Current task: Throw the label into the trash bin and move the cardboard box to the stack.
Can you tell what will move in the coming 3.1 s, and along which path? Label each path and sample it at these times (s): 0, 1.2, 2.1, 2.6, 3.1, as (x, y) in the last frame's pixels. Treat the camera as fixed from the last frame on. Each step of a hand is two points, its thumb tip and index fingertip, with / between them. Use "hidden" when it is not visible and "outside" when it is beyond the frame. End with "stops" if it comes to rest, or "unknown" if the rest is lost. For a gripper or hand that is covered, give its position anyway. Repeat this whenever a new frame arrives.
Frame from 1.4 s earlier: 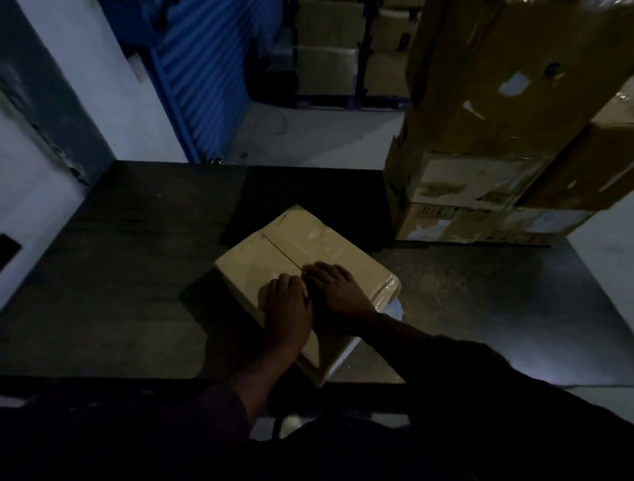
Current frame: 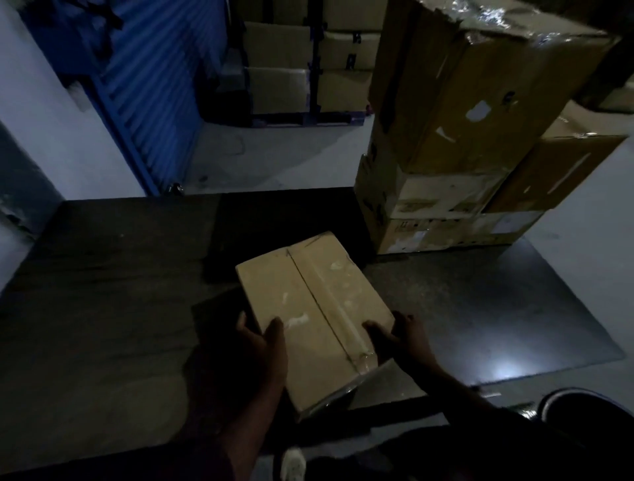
small taped tan cardboard box: (317, 317) outside outside (620, 64) outside
left hand: (279, 318)/(246, 315) outside outside outside (629, 47)/(616, 34)
right hand: (367, 323)/(377, 322) outside outside outside outside/(624, 44)

